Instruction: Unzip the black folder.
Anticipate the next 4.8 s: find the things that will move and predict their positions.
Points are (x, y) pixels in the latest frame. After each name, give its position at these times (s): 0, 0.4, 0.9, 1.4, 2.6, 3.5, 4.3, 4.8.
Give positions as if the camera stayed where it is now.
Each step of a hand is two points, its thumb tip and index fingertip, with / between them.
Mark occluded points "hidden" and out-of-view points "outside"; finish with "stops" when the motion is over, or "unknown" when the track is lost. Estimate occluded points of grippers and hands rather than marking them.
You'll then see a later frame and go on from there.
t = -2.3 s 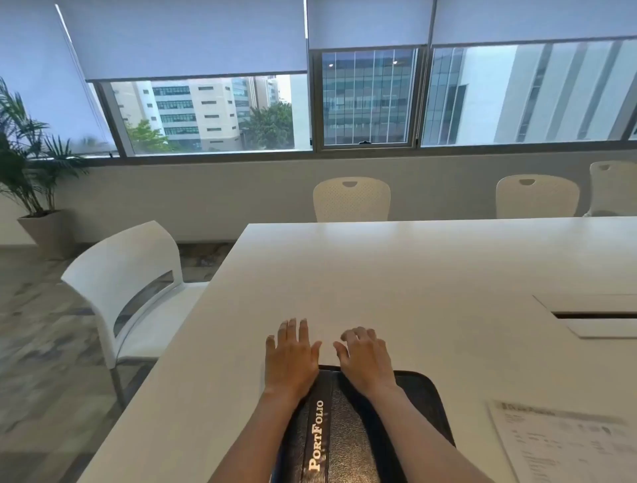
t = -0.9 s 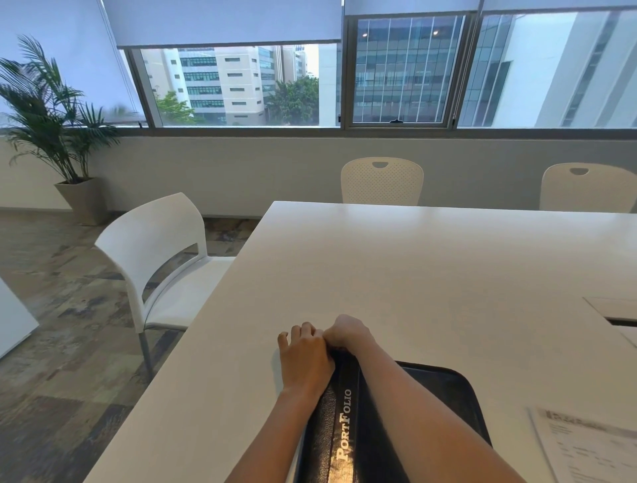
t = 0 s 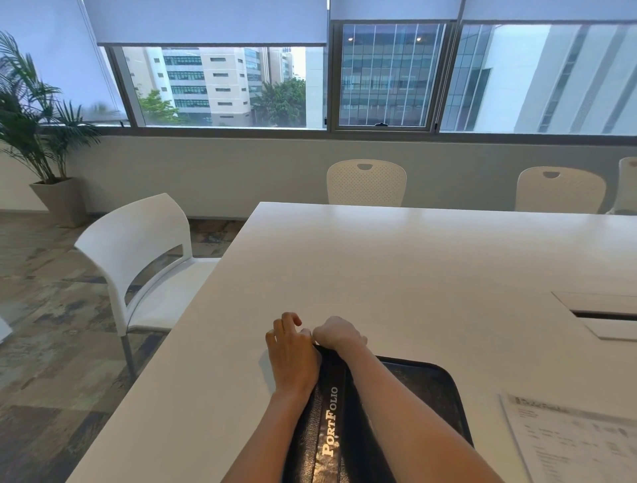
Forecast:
black zippered portfolio folder: (370, 433) (361, 430) (375, 448) (379, 462) outside outside outside outside
left hand: (306, 344)/(309, 344) (299, 344)/(301, 346) (299, 342)/(301, 342) (404, 361)/(388, 357) (406, 360)/(389, 352) outside/(481, 480) (496, 473)/(469, 464) outside
right hand: (321, 335)/(325, 338) (385, 342)/(384, 347) (444, 365)/(439, 367) (445, 373)/(437, 372) outside outside outside outside

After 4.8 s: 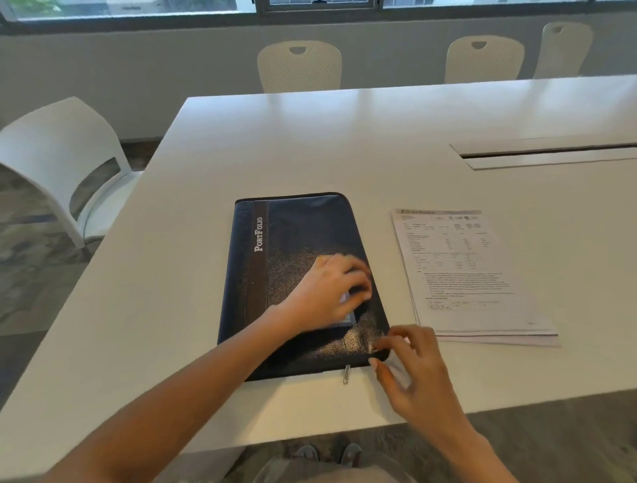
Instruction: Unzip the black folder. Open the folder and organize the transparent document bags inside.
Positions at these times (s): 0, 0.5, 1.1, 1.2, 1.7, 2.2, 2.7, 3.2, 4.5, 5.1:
black zippered portfolio folder: (299, 277) (297, 273) (296, 274) (297, 275) (295, 276) (294, 276) (295, 276) (291, 266) (216, 282) (223, 282)
left hand: (363, 302)/(364, 295) (339, 380)/(355, 369) (282, 379)/(295, 375) (250, 388)/(264, 381) (198, 418)/(218, 391) (191, 398)/(207, 385) (240, 382)/(234, 369) (345, 293)/(340, 254) (39, 248)/(43, 224) (108, 297)/(69, 286)
right hand: (371, 365)/(374, 346) (377, 364)/(360, 342) (378, 362)/(364, 343) (378, 361)/(366, 342) (373, 353)/(367, 337) (371, 352)/(363, 342) (381, 361)/(367, 325) (389, 298)/(388, 286) (307, 287)/(306, 267) (304, 283)/(311, 269)

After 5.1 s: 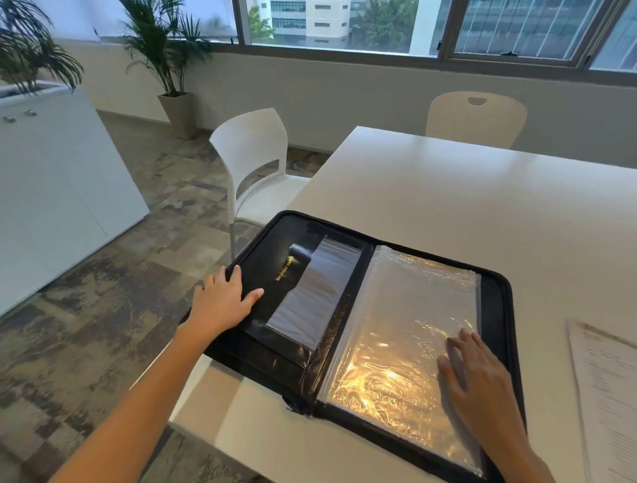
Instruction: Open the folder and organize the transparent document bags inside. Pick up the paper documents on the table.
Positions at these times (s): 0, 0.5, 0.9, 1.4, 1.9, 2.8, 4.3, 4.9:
black zippered portfolio folder: (350, 317) (349, 321) (348, 319) (364, 305) (364, 305) (364, 305) (357, 307) (348, 309)
stack of printed paper documents: (609, 398) (609, 398) (609, 398) outside outside outside outside outside
left hand: (259, 289)/(235, 267) (288, 285)/(261, 257) (435, 344)/(414, 296) (605, 442)/(581, 374) (597, 448)/(579, 377) outside (535, 283)/(496, 257) (517, 310)/(493, 278)
right hand: (439, 362)/(449, 348) (453, 366)/(464, 345) (508, 388)/(518, 363) outside outside outside outside outside

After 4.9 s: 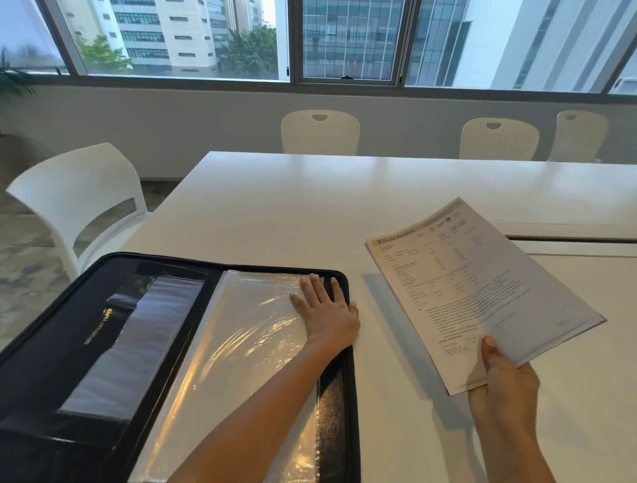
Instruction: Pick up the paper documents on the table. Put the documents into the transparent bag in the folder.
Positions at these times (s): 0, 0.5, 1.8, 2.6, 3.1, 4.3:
black zippered portfolio folder: (181, 354) (181, 344) (207, 341) (210, 337) (207, 338) (212, 334)
stack of printed paper documents: (472, 291) (447, 298) (451, 337) (415, 327) (422, 345) (400, 323)
left hand: (349, 299)/(328, 275) (362, 332)/(355, 301) (304, 352)/(301, 362) (310, 343)/(308, 352) (333, 345)/(310, 353) (336, 417)/(321, 373)
right hand: (483, 337)/(491, 324) (459, 342)/(466, 330) (469, 381)/(473, 369) (468, 342)/(455, 339) (485, 369)/(471, 364) (451, 321)/(439, 322)

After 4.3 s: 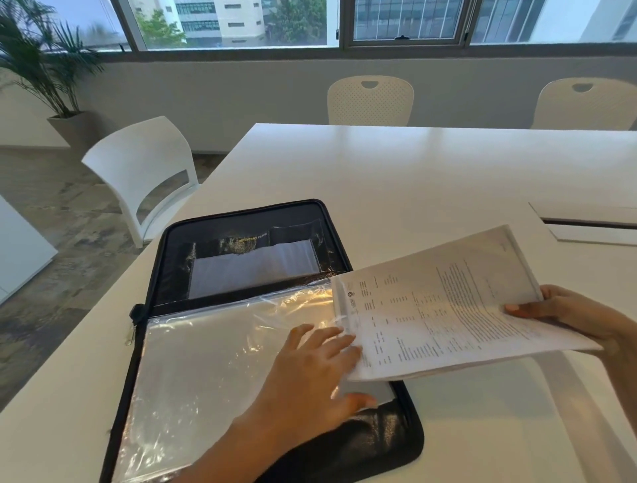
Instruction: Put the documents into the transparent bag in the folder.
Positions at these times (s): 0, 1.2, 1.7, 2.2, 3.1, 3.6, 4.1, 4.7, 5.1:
black zippered portfolio folder: (254, 304) (256, 319) (256, 319) (251, 323) (248, 327) (245, 316) (244, 313) stops
stack of printed paper documents: (448, 311) (324, 349) (288, 358) (244, 372) (238, 380) (245, 366) (260, 363) (299, 346) (302, 343)
left hand: (373, 400)/(359, 353) (386, 400)/(385, 375) (386, 404)/(384, 379) (390, 394)/(386, 381) (380, 416)/(382, 415) (313, 392)/(321, 369) (312, 377)/(320, 339) (325, 369)/(332, 327) (329, 363)/(334, 322)
right hand: (509, 314)/(495, 314) (403, 310)/(408, 304) (381, 322)/(376, 320) (345, 328)/(346, 318) (377, 387)/(379, 380) (400, 413)/(414, 410) (422, 326)/(434, 327) (403, 304)/(420, 292) (391, 341)/(405, 315)

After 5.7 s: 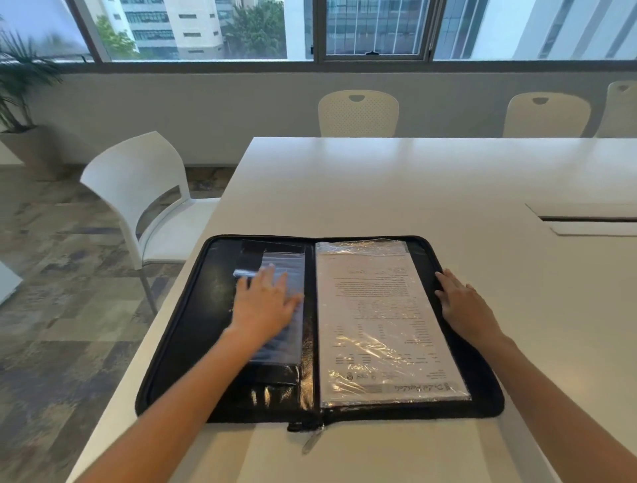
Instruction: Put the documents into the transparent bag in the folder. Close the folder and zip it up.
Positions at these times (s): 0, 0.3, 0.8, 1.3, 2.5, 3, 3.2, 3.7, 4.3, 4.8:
black zippered portfolio folder: (314, 319) (313, 321) (313, 323) (329, 329) (391, 319) (389, 322) (388, 323) (394, 329) (393, 327) (397, 320)
left hand: (293, 293)/(275, 269) (206, 283)/(178, 285) (197, 250)/(184, 254) (301, 193)/(320, 219) (339, 412)/(346, 365) (309, 417)/(317, 411) (309, 421)/(319, 416) (322, 425)/(331, 419) (315, 429)/(314, 417) (491, 381)/(489, 370)
right hand: (443, 295)/(441, 275) (400, 291)/(394, 265) (324, 277)/(319, 252) (347, 221)/(335, 222) (457, 351)/(456, 339) (310, 430)/(322, 436) (305, 428)/(312, 435) (355, 441)/(358, 447) (495, 441)/(495, 439) (493, 442)/(492, 439)

